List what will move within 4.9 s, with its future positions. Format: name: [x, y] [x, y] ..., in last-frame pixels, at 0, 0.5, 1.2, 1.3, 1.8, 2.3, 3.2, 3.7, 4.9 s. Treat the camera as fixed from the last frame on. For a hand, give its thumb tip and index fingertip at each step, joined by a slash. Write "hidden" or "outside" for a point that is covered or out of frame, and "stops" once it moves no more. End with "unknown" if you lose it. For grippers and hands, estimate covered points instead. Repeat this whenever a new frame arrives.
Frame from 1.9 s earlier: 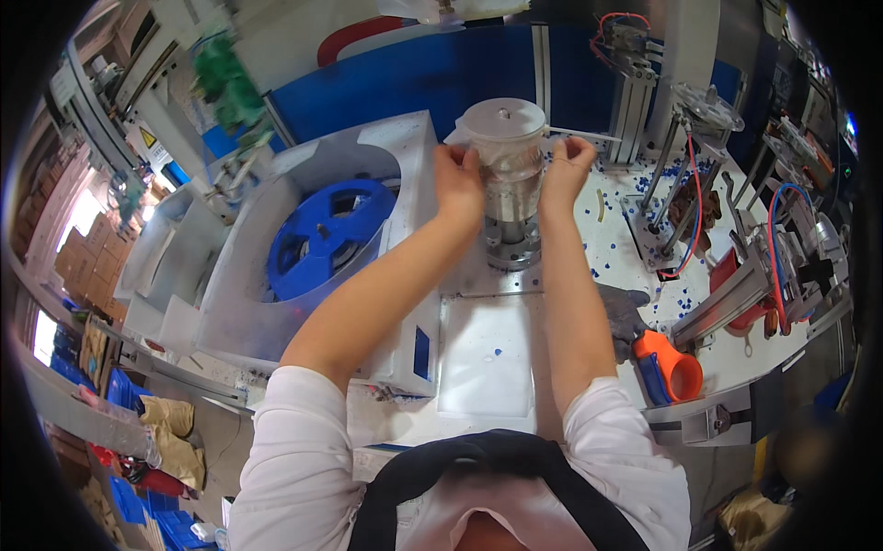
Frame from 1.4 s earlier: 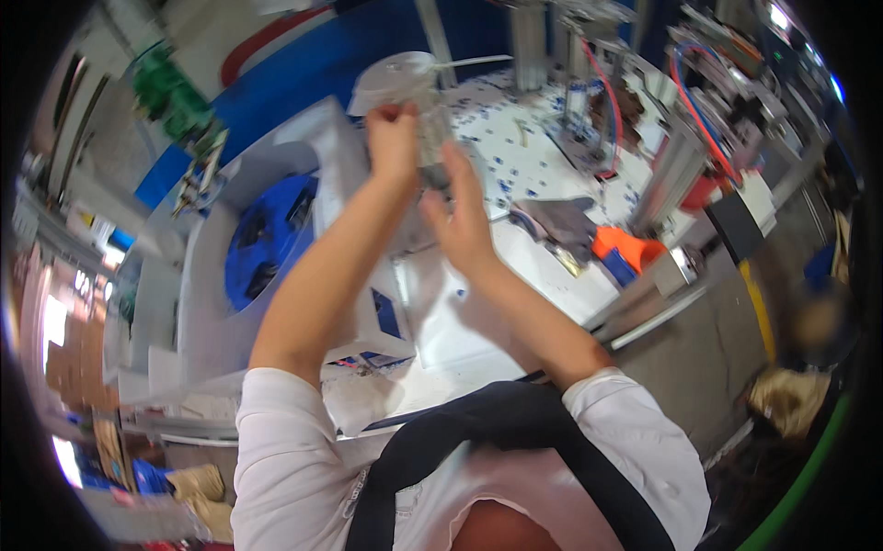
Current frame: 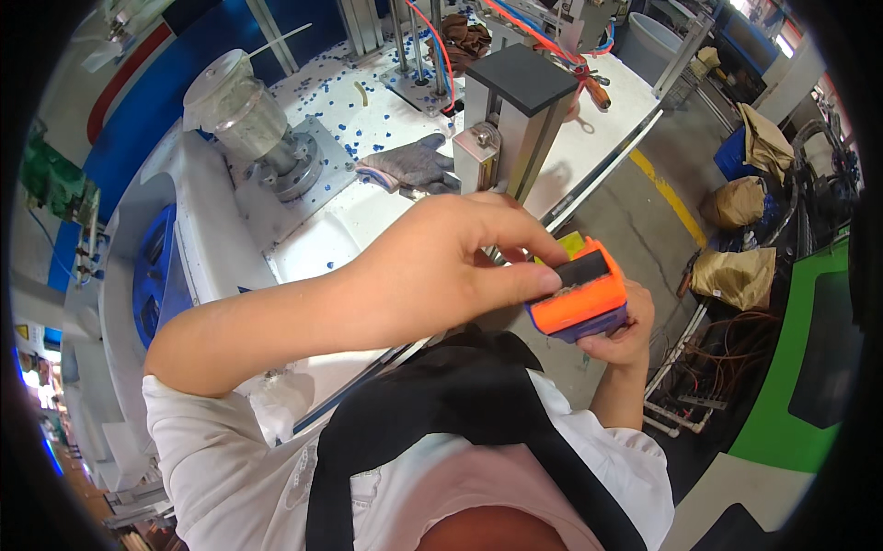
orange and blue tape dispenser: [579, 292] [599, 297] [553, 183] [511, 179] stops
strip of clear tape: hidden hidden [471, 250] [415, 221] [476, 258] [229, 255] [190, 64] [213, 72] hidden
left hand: [539, 288]/[551, 262] [401, 147]/[424, 144] [386, 267]/[416, 241] [337, 253]/[361, 218] [366, 330]/[389, 319] [108, 244]/[112, 236] [162, 97]/[169, 95] [180, 96]/[190, 83] [185, 107]/[202, 116]
right hand: [575, 340]/[580, 297] [591, 349]/[610, 312] [523, 197]/[543, 185] [541, 179]/[554, 164] [510, 223]/[540, 206] [322, 180]/[321, 158] [218, 26]/[224, 25] [236, 48]/[239, 48] [254, 67]/[257, 73]

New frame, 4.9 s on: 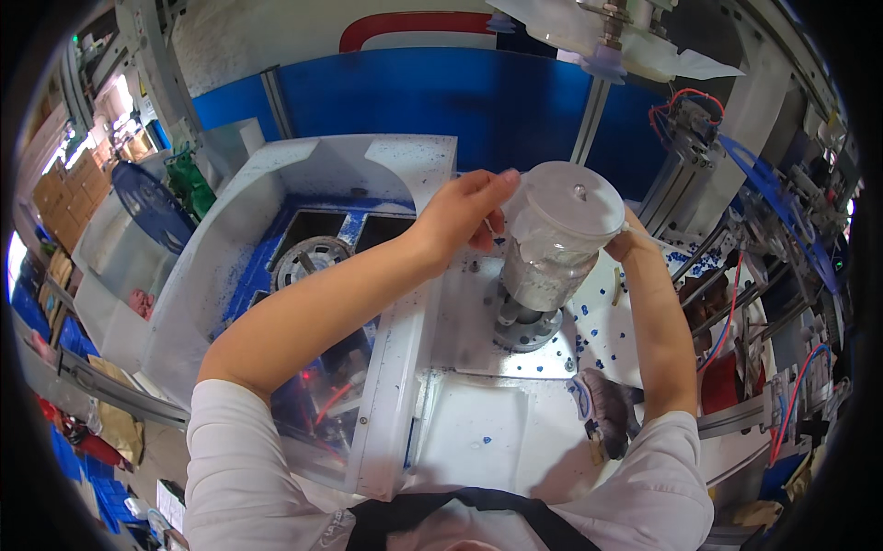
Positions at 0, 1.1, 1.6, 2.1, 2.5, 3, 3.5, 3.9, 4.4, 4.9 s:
thin white plastic strip: hidden [662, 232] [680, 186] hidden hidden hidden hidden hidden hidden hidden
left hand: [517, 179]/[512, 196] [556, 256]/[504, 181] [516, 223]/[496, 163] [538, 229]/[512, 177] [567, 257]/[521, 182] [544, 250]/[481, 170] [553, 250]/[518, 189] [533, 213]/[524, 211] [530, 214]/[524, 207] [503, 231]/[503, 174]
right hand: [584, 192]/[574, 193] [619, 222]/[610, 200] [629, 191]/[613, 190] [627, 314]/[639, 294] [634, 239]/[633, 212] [665, 221]/[630, 193] [628, 212]/[587, 201] [551, 233]/[629, 212] [531, 229]/[634, 216] [532, 288]/[607, 260]

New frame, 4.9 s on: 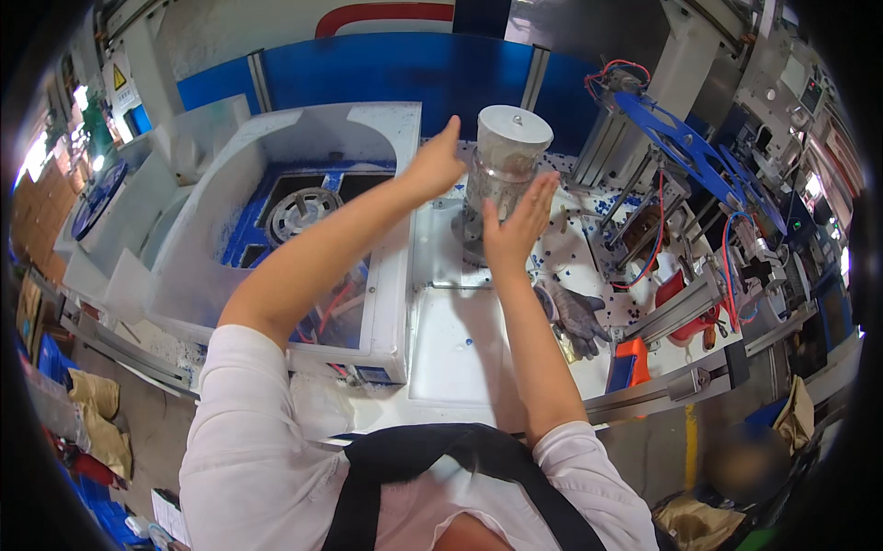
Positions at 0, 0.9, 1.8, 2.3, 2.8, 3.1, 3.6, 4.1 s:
orange and blue tape dispenser: [629, 366] [629, 366] [648, 394] [662, 471] [647, 490] [664, 464] [692, 439] [695, 434]
left hand: [457, 160]/[454, 120] [442, 199]/[426, 146] [523, 523]/[581, 488] [641, 450]/[642, 430] [655, 451]/[660, 446] [647, 472]/[667, 467] [663, 475]/[669, 466] outside
right hand: [484, 202]/[539, 170] [436, 246]/[456, 195] [597, 407]/[626, 390] [644, 500]/[646, 485] [637, 521]/[650, 503] [644, 495]/[665, 494] [673, 464]/[691, 469] [692, 461]/[698, 460]

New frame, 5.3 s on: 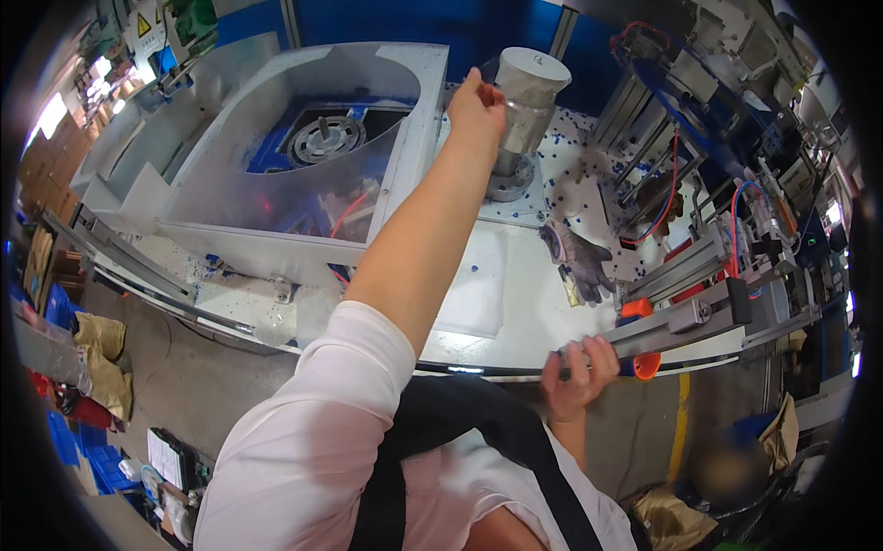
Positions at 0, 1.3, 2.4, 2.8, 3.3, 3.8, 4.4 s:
gray work glove: [579, 259] [579, 259] [579, 259] [588, 246] [235, 484] [203, 521] [121, 443]
strip of clear tape: [491, 72] [482, 94] hidden hidden hidden hidden hidden
crumpled white sheet scrap: [315, 314] [315, 314] [315, 314] [315, 314] [315, 314] [211, 476] [108, 432]
left hand: [469, 70]/[475, 79] [476, 99]/[451, 96] [509, 96]/[484, 73] [455, 372]/[460, 326] [242, 481]/[232, 462] [204, 521]/[206, 509] [118, 446]/[122, 437]
right hand: [561, 356]/[576, 350] [562, 370]/[563, 362] [537, 276]/[565, 260] [533, 280]/[578, 260] [324, 372]/[323, 347] [207, 462]/[199, 465] [110, 428]/[106, 429]

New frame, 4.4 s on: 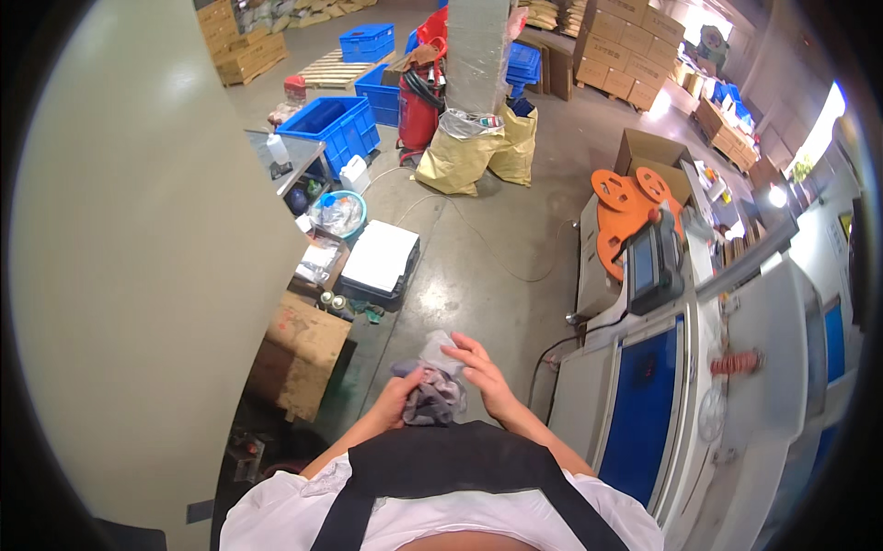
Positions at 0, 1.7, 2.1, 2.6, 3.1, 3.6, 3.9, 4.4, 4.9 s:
gray work glove: [432, 394] [438, 148] [452, 103] [524, 99] [568, 90] [621, 89] [628, 97] [633, 111] [636, 118]
crumpled white sheet scrap: [441, 351] [469, 140] hidden hidden hidden hidden hidden hidden hidden
left hand: [420, 371]/[439, 376] [427, 141]/[433, 147] [444, 100]/[450, 107] [512, 101]/[516, 105] [555, 85]/[560, 96] [605, 96]/[611, 95] [620, 102]/[623, 99] [627, 111]/[628, 109] [631, 120]/[634, 122]
right hand: [459, 380]/[449, 351] [466, 145]/[467, 140] [476, 107]/[477, 106] [543, 107]/[544, 106] [586, 97]/[586, 97] [619, 97]/[623, 92] [629, 104]/[632, 99] [635, 119]/[629, 123] [642, 121]/[639, 121]

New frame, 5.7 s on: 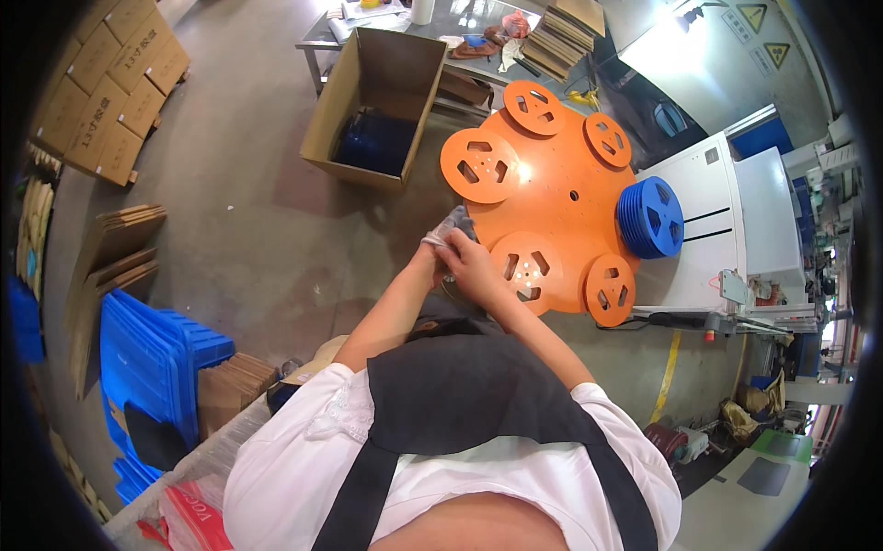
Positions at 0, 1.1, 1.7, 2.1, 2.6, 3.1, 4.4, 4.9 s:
gray work glove: [451, 234] [512, 230] hidden hidden hidden hidden hidden hidden
stack of blue plastic reels: [654, 216] [654, 216] [654, 216] [659, 216] [653, 225] hidden [499, 451] [430, 371]
left hand: [452, 219]/[468, 228] [521, 238]/[525, 215] [402, 290]/[400, 298] [446, 296]/[441, 298] [455, 357]/[445, 361] [478, 395]/[463, 393] [540, 446]/[533, 444] [497, 438]/[493, 437]
right hand: [439, 252]/[445, 248] [492, 269]/[499, 266] [604, 235]/[605, 232] [636, 219]/[653, 217] [622, 232]/[619, 231] [591, 218]/[586, 214] [515, 424]/[520, 428] [465, 342]/[440, 335]

